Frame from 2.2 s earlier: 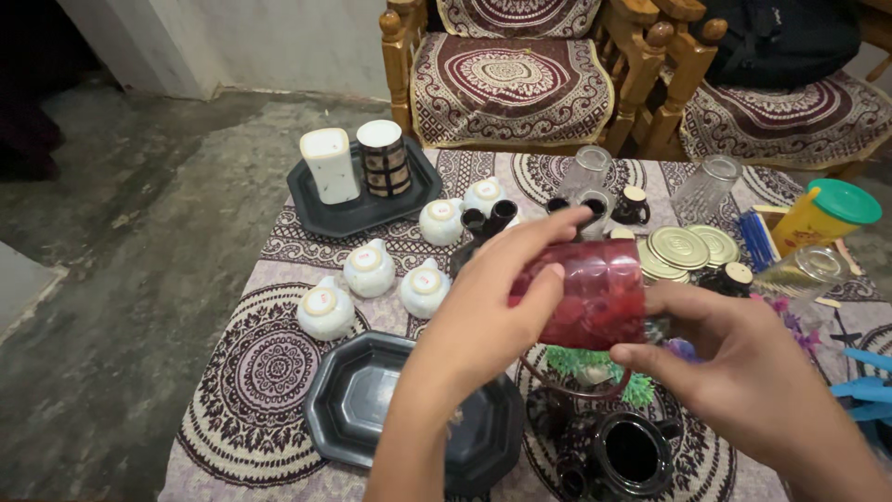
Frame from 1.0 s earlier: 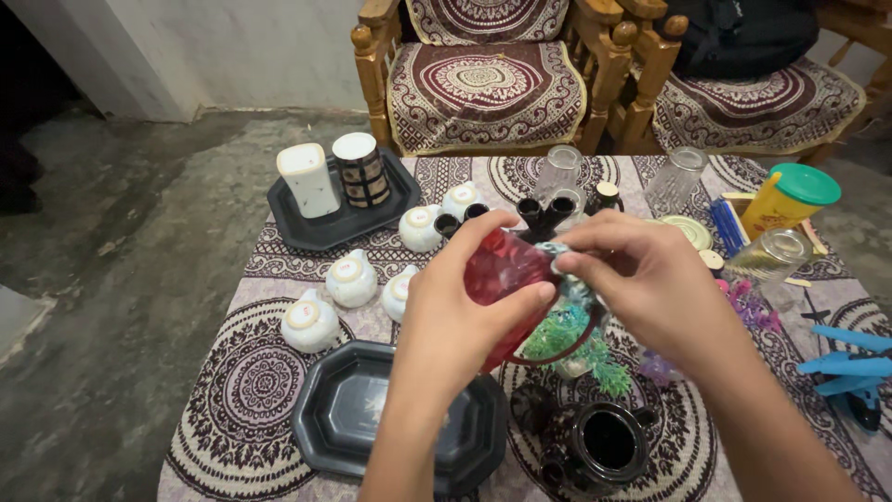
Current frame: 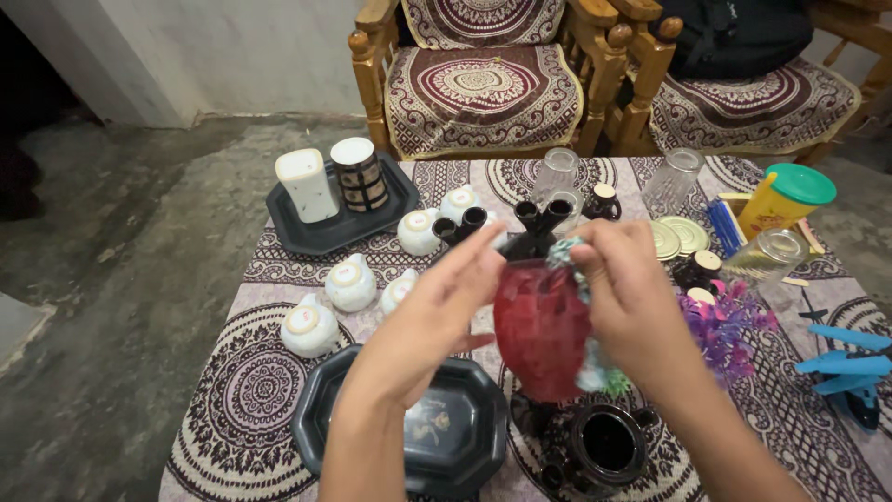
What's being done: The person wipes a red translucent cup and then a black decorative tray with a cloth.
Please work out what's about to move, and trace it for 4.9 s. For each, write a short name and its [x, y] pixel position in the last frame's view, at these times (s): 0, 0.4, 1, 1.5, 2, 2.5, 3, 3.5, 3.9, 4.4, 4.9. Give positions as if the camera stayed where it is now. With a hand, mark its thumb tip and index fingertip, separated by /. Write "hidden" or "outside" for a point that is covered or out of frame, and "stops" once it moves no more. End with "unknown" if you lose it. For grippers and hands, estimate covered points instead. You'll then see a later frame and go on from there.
red translucent cup: [541, 328] [549, 339] [558, 330] [520, 300] [553, 339] [536, 348] [540, 305] [551, 297] [546, 305] [538, 310] [536, 295]
teal and white cloth: [574, 279] [579, 255] [585, 245] [539, 217] [595, 300] [578, 313] [577, 303] [564, 255] hidden hidden hidden
left hand: [491, 265]/[499, 236] [545, 318]/[544, 256] [546, 311]/[552, 274] [541, 285]/[530, 258] [529, 323]/[539, 275] [526, 308]/[529, 301] [574, 344]/[534, 264] [566, 370]/[517, 209] [558, 382]/[565, 216] [536, 369]/[571, 220] [535, 367]/[552, 212]
right hand: [575, 247]/[571, 245] [589, 230]/[578, 240] [605, 226]/[585, 230] [548, 248]/[548, 227] [606, 213]/[580, 276] [598, 222]/[569, 284] [619, 224]/[583, 276] [570, 250]/[568, 242] [547, 355]/[531, 341] [527, 358]/[501, 336] [531, 360]/[513, 359]

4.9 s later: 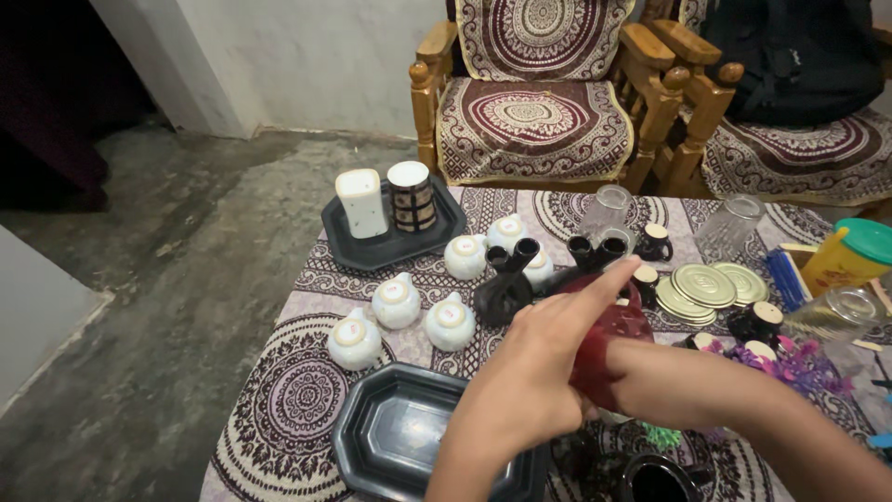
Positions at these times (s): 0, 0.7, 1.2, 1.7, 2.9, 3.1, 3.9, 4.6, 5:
red translucent cup: [606, 339] [598, 350] [577, 356] [602, 355] [585, 349] [593, 332] [618, 345] [600, 366] [582, 353]
teal and white cloth: hidden hidden [625, 365] [650, 316] [636, 302] [634, 299] [652, 316] [671, 333] [653, 350]
left hand: [598, 411]/[630, 259] [593, 413]/[605, 280] [591, 402]/[578, 288] [652, 407]/[592, 261] [618, 373]/[592, 261] [622, 375]/[569, 259] [612, 344]/[586, 262] [591, 344]/[558, 309] [574, 344]/[537, 308]
right hand: [585, 402]/[565, 397] [577, 354]/[562, 355] [601, 402]/[569, 362] [610, 340]/[609, 323] [611, 333]/[622, 355] [585, 320]/[609, 315] [649, 247]/[636, 287] [638, 332]/[651, 314] [628, 362]/[635, 344]

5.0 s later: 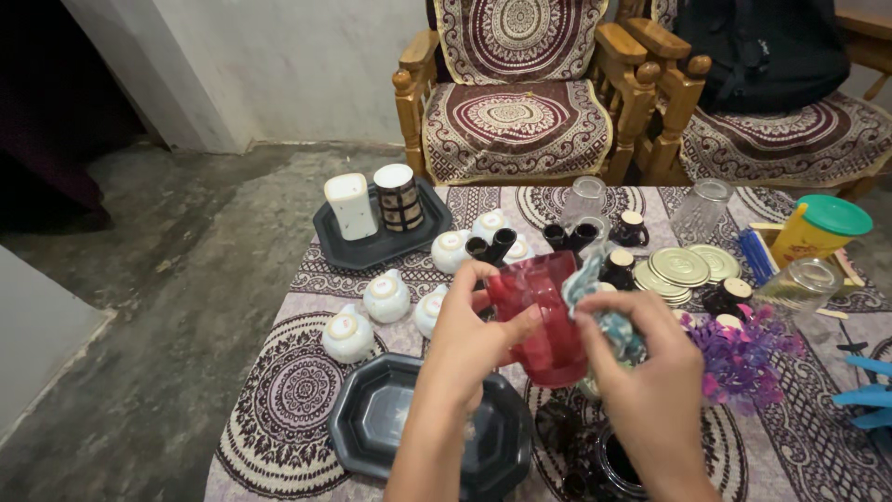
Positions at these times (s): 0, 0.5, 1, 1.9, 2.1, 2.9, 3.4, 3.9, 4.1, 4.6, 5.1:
red translucent cup: [544, 318] [539, 343] [518, 330] [499, 342] stops
teal and white cloth: [605, 310] [614, 304] [628, 346] [439, 392] [434, 397] [303, 315] [269, 270] [208, 294] [269, 278] [373, 257] [213, 325]
black octagonal tray with gold motif: [429, 430] [429, 430] [429, 430] [434, 428] [420, 424] [302, 315] [328, 300] [353, 315] [353, 318] [334, 321] [345, 325]
left hand: [539, 312]/[506, 284] [539, 343]/[506, 308] [518, 363]/[487, 330] [351, 412]/[319, 404] [335, 399]/[323, 396] [178, 352]/[192, 299] [185, 341]/[208, 301] [204, 338]/[233, 302] [205, 341]/[231, 303] [193, 345]/[218, 309] [205, 344]/[229, 309]
right hand: [583, 322]/[589, 306] [587, 301]/[591, 288] [600, 343]/[603, 331] [423, 402]/[428, 388] [416, 406]/[421, 392] [297, 347]/[301, 325] [278, 287]/[269, 270] [219, 329]/[207, 304] [275, 285]/[270, 266] [370, 250]/[361, 232] [220, 352]/[203, 332]

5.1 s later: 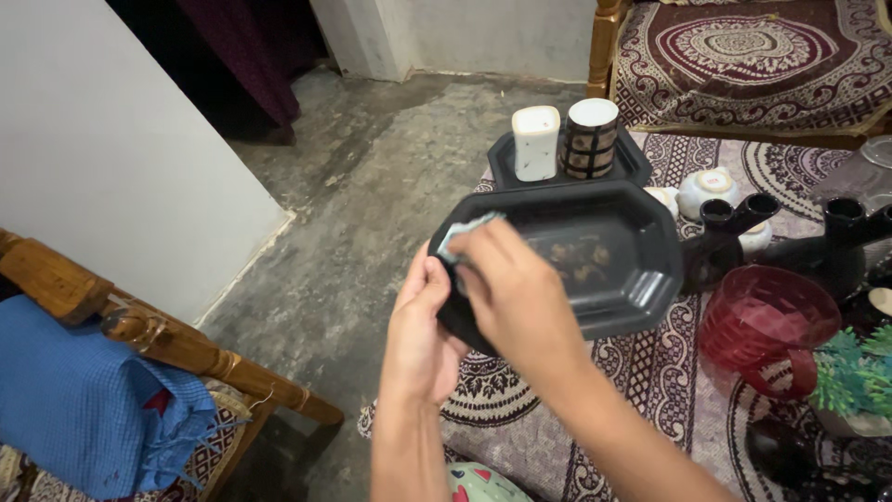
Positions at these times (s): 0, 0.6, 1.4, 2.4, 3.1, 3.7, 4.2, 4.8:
teal and white cloth: [460, 240] [482, 307] [505, 289] [475, 242] [579, 229] [439, 269] [559, 263] [426, 260]
black octagonal tray with gold motif: [557, 265] [536, 253] [516, 254] [530, 269] [512, 267] [535, 279] [508, 273] [526, 270]
left hand: [436, 258]/[452, 226] [415, 259]/[437, 229] [406, 262]/[422, 235] [421, 267]/[431, 248] [406, 270]/[415, 248] [423, 270]/[433, 239] [405, 271]/[416, 246] [402, 262]/[432, 252]
right hand: [462, 268]/[452, 245] [488, 341]/[475, 317] [523, 321]/[513, 302] [494, 256]/[488, 234] [594, 239]/[603, 225] [447, 304]/[442, 277] [574, 267]/[576, 250] [448, 303]/[435, 276]

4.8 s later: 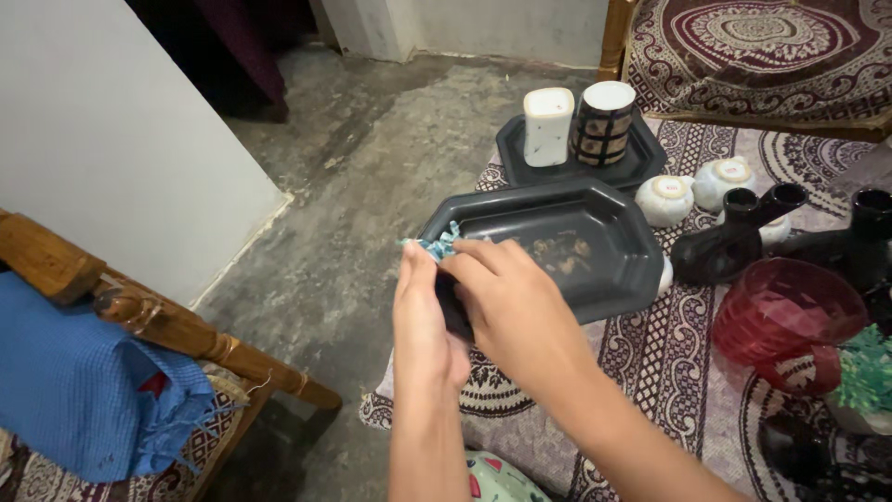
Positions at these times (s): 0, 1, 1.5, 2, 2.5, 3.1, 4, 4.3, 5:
teal and white cloth: [439, 245] [581, 223] [444, 237] [556, 193] [448, 251] [394, 221] [440, 196] [459, 176] [511, 156]
black octagonal tray with gold motif: [541, 258] [506, 253] [517, 259] [505, 255] [495, 250] [535, 245] [545, 246] [529, 249] [491, 254]
left hand: [411, 247]/[443, 237] [373, 247]/[406, 226] [395, 240]/[433, 232] [381, 239]/[414, 216] [368, 244]/[402, 223] [383, 242]/[432, 217] [418, 231]/[444, 207] [402, 234]/[431, 210] [379, 235]/[406, 211]
right hand: [461, 291]/[448, 262] [596, 276]/[578, 219] [458, 292]/[440, 263] [569, 212]/[568, 186] [473, 292]/[453, 257] [414, 257]/[401, 229] [474, 201]/[458, 182] [496, 192]/[480, 169] [534, 175]/[523, 148]

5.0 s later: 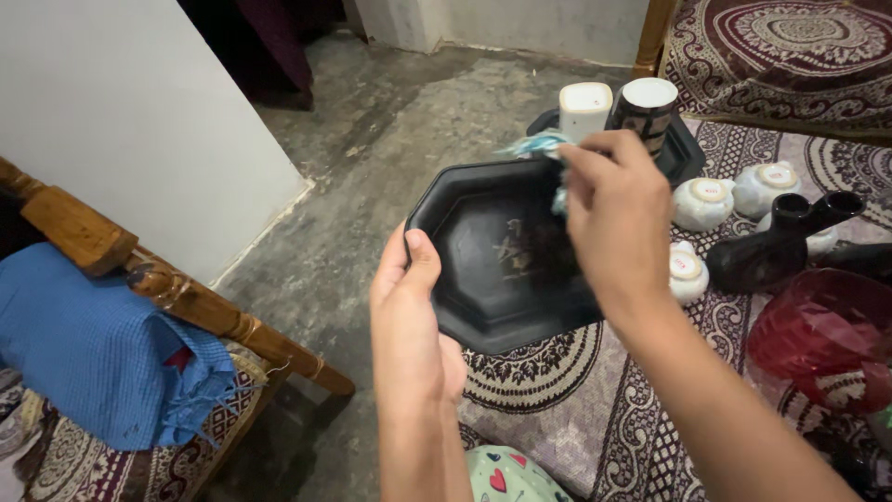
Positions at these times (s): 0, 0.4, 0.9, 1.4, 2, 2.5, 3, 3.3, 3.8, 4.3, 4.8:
teal and white cloth: [551, 153] [612, 174] [550, 245] [416, 240] [443, 244] [479, 168] [512, 225] [429, 246] [440, 235] [544, 164] [546, 255]
black octagonal tray with gold motif: [527, 254] [518, 255] [494, 244] [498, 235] [498, 236] [507, 248] [491, 236] [500, 224] [523, 222] [531, 236] [512, 226]
left hand: [413, 228]/[441, 206] [402, 234]/[429, 214] [379, 240]/[399, 222] [382, 234]/[406, 224] [380, 241]/[409, 226] [408, 233]/[425, 205] [392, 240]/[421, 218] [403, 253]/[430, 217] [409, 246]/[439, 219] [434, 239]/[452, 205] [413, 239]/[434, 203]
right hand: [573, 175]/[564, 146] [620, 224]/[613, 180] [577, 291]/[545, 254] [442, 304]/[426, 271] [468, 295]/[446, 261] [515, 207]/[503, 184] [543, 267]/[517, 239] [463, 303]/[445, 254] [461, 260]/[445, 244] [566, 144]/[552, 122] [569, 257]/[551, 237]

